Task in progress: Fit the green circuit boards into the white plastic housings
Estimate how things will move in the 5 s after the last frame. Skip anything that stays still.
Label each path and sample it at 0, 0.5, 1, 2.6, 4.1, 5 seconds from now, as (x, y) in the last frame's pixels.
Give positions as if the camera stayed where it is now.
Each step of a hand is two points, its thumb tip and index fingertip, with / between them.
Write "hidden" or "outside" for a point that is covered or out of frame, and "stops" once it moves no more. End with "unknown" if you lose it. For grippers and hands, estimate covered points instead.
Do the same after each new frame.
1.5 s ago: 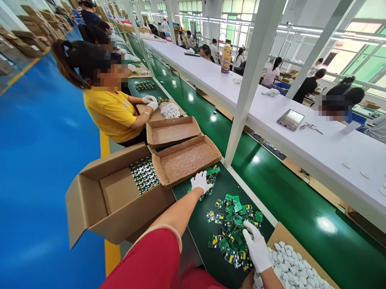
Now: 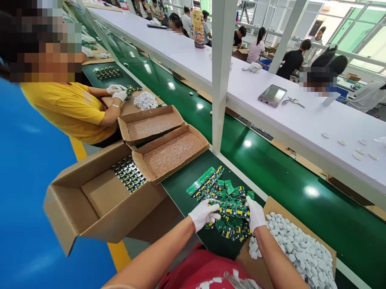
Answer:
green circuit board strip: (206, 185) (206, 185) (206, 185) (206, 185) (228, 205) (227, 203)
right hand: (250, 197)/(247, 206) (251, 197)/(247, 206) (245, 198)/(241, 203) (239, 200)/(235, 202) (245, 196)/(241, 204) (236, 195)/(235, 196)

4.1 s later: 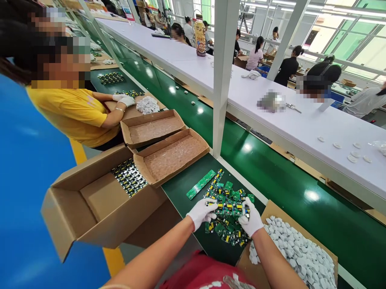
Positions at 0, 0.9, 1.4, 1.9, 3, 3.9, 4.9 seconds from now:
green circuit board strip: (201, 184) (201, 184) (201, 184) (201, 184) (201, 176) (231, 206) (231, 208)
left hand: (219, 203)/(215, 202) (227, 206)/(221, 201) (232, 206)/(229, 204) (229, 194)/(233, 201) (205, 177)/(205, 177) (222, 204)/(217, 205) (228, 204)/(225, 206)
right hand: (245, 198)/(241, 207) (236, 198)/(235, 199) (238, 198)/(235, 208) (233, 199)/(233, 206) (242, 190)/(241, 184) (251, 195)/(246, 205) (235, 197)/(234, 208)

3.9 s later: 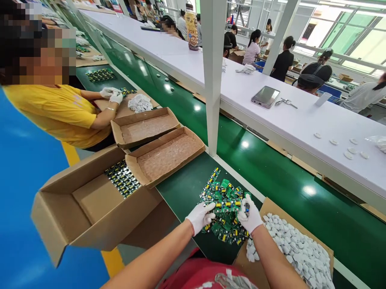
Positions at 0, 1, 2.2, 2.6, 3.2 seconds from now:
green circuit board strip: (210, 184) (210, 184) (210, 184) (211, 181) (202, 182)
left hand: (217, 204)/(213, 205) (223, 204)/(221, 206) unknown
right hand: (247, 195)/(242, 204) (231, 196)/(230, 208) (236, 193)/(233, 198) (242, 199)/(238, 197) (245, 202)/(241, 200)

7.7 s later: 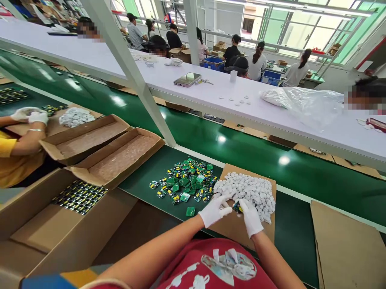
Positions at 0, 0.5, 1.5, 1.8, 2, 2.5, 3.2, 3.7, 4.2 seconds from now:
small green circuit board: (238, 208) (228, 210) (223, 207) (222, 205) (225, 205) (228, 195) (231, 190) (229, 191) (232, 189)
left hand: (229, 210)/(231, 196) (232, 214)/(229, 209) (226, 214)/(224, 207) (225, 212)/(223, 206) (228, 211)/(227, 204) (228, 195)/(229, 194) (232, 194)/(234, 184) (229, 185)/(231, 185) (230, 185)/(231, 183)
right hand: (241, 200)/(237, 201) (259, 217)/(259, 214) (266, 219)/(269, 217) (265, 226)/(268, 224) (265, 225)/(267, 224) (264, 211)/(261, 211) (249, 195)/(244, 193) (245, 193)/(242, 191) (240, 192)/(239, 191)

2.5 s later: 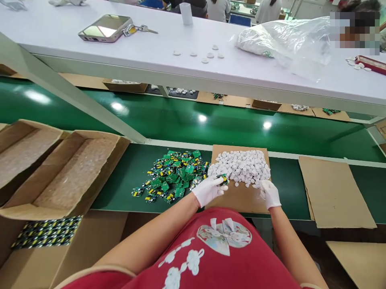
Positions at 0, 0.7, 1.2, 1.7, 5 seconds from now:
left hand: (225, 180)/(225, 178) (229, 179)/(228, 167) (223, 170)/(225, 168) (224, 171)/(225, 167) unknown
right hand: (262, 181)/(259, 181) (246, 175)/(240, 173) (242, 174)/(239, 172) (237, 177)/(235, 174) unknown

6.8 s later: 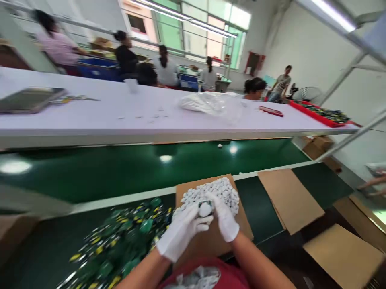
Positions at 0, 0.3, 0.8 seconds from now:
small green circuit board: (205, 206) (197, 210) (193, 211)
white plastic housing: (206, 210) (200, 212) (195, 212)
left hand: (201, 208)/(204, 208) (196, 204)/(198, 209) (199, 208)/(199, 215)
right hand: (214, 198)/(203, 192) (203, 213)/(200, 202) (201, 216)/(199, 200)

